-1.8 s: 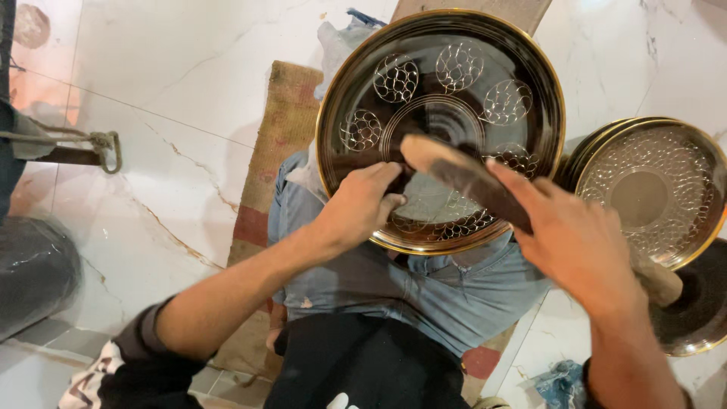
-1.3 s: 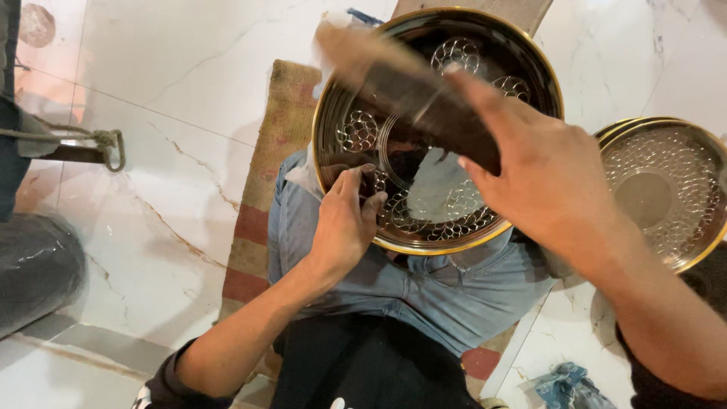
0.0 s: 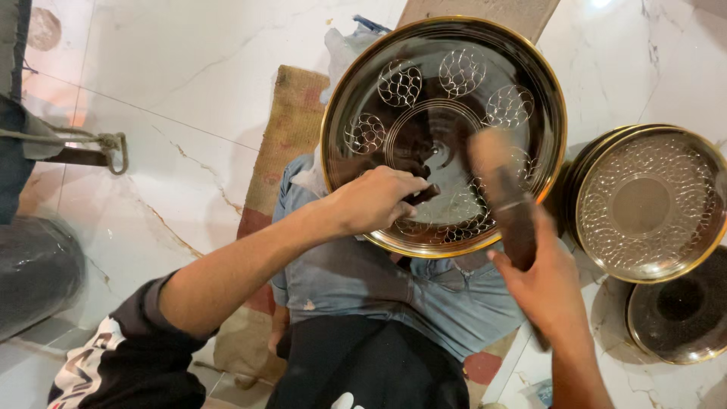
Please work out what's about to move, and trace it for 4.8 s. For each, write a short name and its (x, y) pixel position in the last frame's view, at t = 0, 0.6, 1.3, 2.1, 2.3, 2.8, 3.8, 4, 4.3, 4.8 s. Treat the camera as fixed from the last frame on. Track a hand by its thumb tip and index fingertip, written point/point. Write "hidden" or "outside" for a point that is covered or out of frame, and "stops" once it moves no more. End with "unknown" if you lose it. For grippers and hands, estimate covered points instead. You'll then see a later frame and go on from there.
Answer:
long wooden mallet stick: (519, 241) (521, 212) (515, 256) (531, 204) (506, 171) (504, 195) (531, 205) (530, 255) (515, 310) (542, 248)
small metal punch: (423, 194) (400, 179) (416, 182) (414, 184) (395, 184) (371, 196) (421, 189) (440, 206) (445, 235) (422, 190)
left hand: (413, 214)/(426, 187) (400, 204)/(399, 181) (414, 212)/(424, 181) (413, 204)/(416, 179) (401, 200)/(399, 173) (388, 201)/(375, 185) (419, 212)/(428, 187) (430, 225)/(448, 202) (423, 247)/(454, 236) (421, 216)/(432, 180)
right hand: (492, 255)/(529, 199) (499, 226)/(506, 159) (491, 268)/(526, 209) (512, 229)/(527, 154) (502, 205)/(476, 120) (485, 192)/(418, 137) (512, 234)/(518, 172) (498, 275)/(529, 219) (481, 315)/(529, 282) (509, 263)/(560, 219)

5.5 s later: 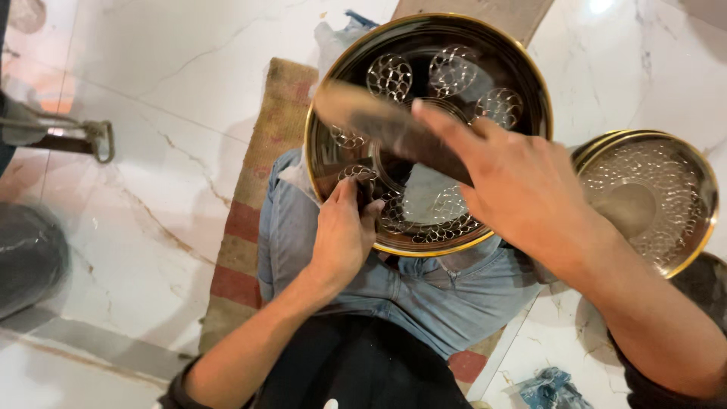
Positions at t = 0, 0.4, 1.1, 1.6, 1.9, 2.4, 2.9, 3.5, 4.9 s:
long wooden mallet stick: (475, 165) (520, 173) (542, 200) (519, 281) (485, 313) (540, 223) (521, 195) (508, 224) (482, 235)
small metal punch: (365, 189) (365, 195) (383, 193) (429, 213) (431, 208) (401, 186) (365, 181) (389, 186) (326, 172)
left hand: (378, 203)/(365, 189) (381, 199)/(365, 177) (389, 205)/(392, 179) (418, 233)/(434, 210) (424, 229)/(445, 203) (396, 211)/(408, 178) (377, 197)/(369, 171) (394, 210)/(391, 187) (344, 175)/(331, 148)
right hand: (468, 185)/(420, 109) (491, 176)/(442, 112) (511, 202)/(472, 131) (482, 294)/(515, 242) (462, 317)/(508, 275) (490, 243)/(537, 199) (492, 211)/(457, 139) (487, 239)/(485, 168) (464, 246)/(433, 191)

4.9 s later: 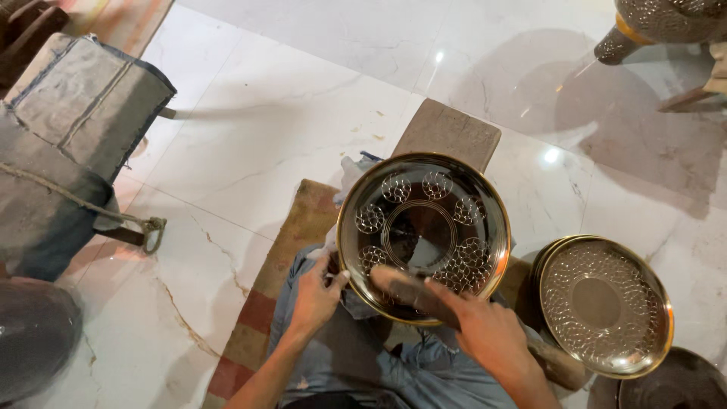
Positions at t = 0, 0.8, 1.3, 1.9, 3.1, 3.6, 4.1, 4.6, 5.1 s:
long wooden mallet stick: (471, 322) (496, 342) (497, 271) (432, 236) (485, 259) (486, 293) outside (493, 284) (475, 257)
small metal punch: (333, 266) (380, 248) (383, 261) (345, 278) (349, 284) (395, 283) (417, 286) (377, 272) (351, 280)
left hand: (348, 268)/(338, 246) (389, 267)/(389, 234) (386, 280)/(392, 249) (358, 280)/(349, 266) (362, 285)/(355, 269) (392, 301)/(399, 278) (417, 299)/(430, 279) (383, 288)/(380, 258) (362, 290)/(356, 277)
right hand: (457, 335)/(424, 281) (466, 346)/(503, 304) (471, 287)/(493, 233) (431, 250)/(398, 195) (440, 262)/(395, 216) (479, 325)/(467, 265) outside/(494, 371) (469, 297)/(493, 242) (448, 264)/(395, 223)

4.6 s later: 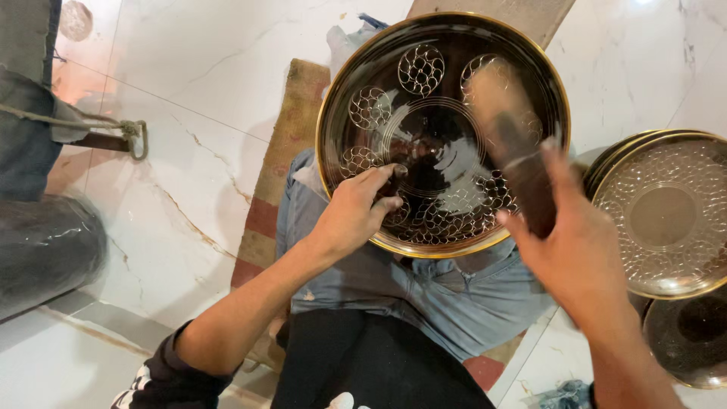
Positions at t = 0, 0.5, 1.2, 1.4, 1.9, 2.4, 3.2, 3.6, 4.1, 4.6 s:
long wooden mallet stick: (536, 204) (518, 179) (457, 148) (494, 170) (538, 220) (496, 314) (540, 199) (526, 191) (444, 169) (484, 169)
small metal punch: (392, 182) (361, 192) (356, 204) (357, 203) (404, 193) (433, 222) (380, 190) (357, 213) (353, 213) (368, 203)
left hand: (399, 201)/(396, 165) (374, 203)/(366, 188) (376, 201)/(360, 194) (375, 205)/(359, 191) (407, 208)/(412, 183) (426, 228)/(453, 215) (394, 204)/(387, 184) (377, 210)/(361, 204) (375, 209)/(358, 206) (386, 208)/(373, 207)
right hand: (501, 218)/(549, 149) (479, 184)/(412, 129) (429, 165)/(410, 61) (457, 188)/(396, 116) (503, 222)/(502, 147) (479, 319)/(529, 278) (510, 204)/(471, 133) (462, 195)/(392, 150) (427, 177)/(367, 114) (465, 191)/(401, 122)

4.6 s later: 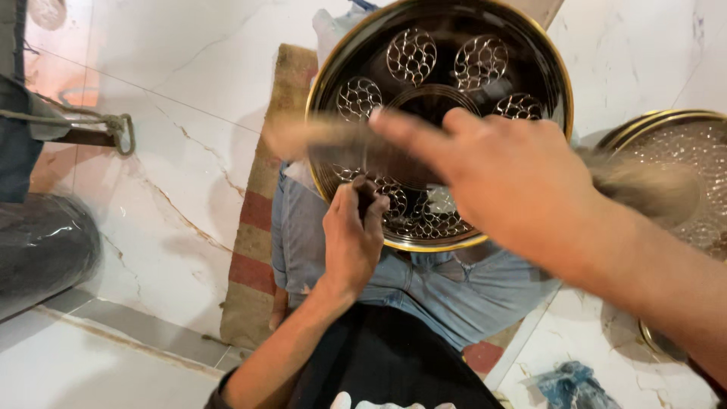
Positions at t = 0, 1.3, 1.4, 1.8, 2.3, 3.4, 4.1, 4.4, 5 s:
long wooden mallet stick: (483, 159) (537, 255) (556, 228) (553, 193) (481, 180) (474, 168) (526, 180) (549, 192) (526, 295)
small metal punch: (365, 194) (409, 176) (410, 178) (390, 176) (356, 206) (359, 199) (386, 184) (419, 186) (415, 124)
left hand: (383, 199)/(370, 198) (416, 199)/(420, 160) (414, 201)/(421, 164) (394, 193)/(397, 173) (379, 205)/(363, 196) (380, 197)/(365, 197) (398, 199)/(393, 181) (421, 205)/(424, 184) (423, 161)/(424, 137)
right hand: (464, 181)/(397, 111) (503, 266)/(563, 218) (517, 245)/(582, 189) (527, 198)/(496, 125) (473, 193)/(383, 140) (456, 179)/(379, 121) (520, 187)/(452, 125) (536, 215)/(544, 139) (488, 293)/(549, 260)

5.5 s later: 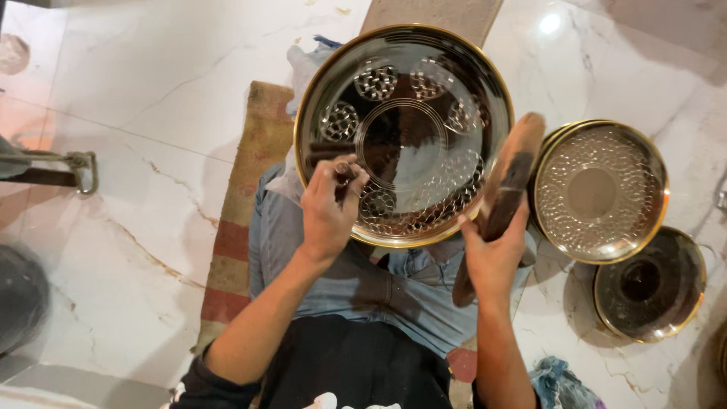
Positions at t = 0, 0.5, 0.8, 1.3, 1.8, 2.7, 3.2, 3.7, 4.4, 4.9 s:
long wooden mallet stick: (499, 210) (508, 222) (498, 178) (517, 182) (531, 254) (492, 328) (510, 310) (526, 262) (529, 184) (523, 176)
small metal punch: (343, 176) (382, 193) (379, 196) (387, 191) (429, 203) (446, 243) (444, 228) (374, 159) (371, 195) (399, 183)
left hand: (364, 173)/(352, 160) (403, 202)/(389, 178) (395, 205)/(381, 184) (398, 204)/(392, 182) (423, 220)/(438, 198) (424, 253)/(459, 246) (428, 243)/(456, 227) (395, 179)/(385, 150) (389, 198)/(374, 179) (402, 200)/(407, 182)
right hand: (460, 217)/(515, 183) (491, 235)/(517, 176) (468, 195)/(479, 116) (479, 186)/(448, 114) (511, 256)/(540, 202) (458, 319)/(518, 306) (469, 309)/(522, 282) (484, 276)/(535, 234) (477, 180)/(448, 119) (509, 206)/(505, 145)

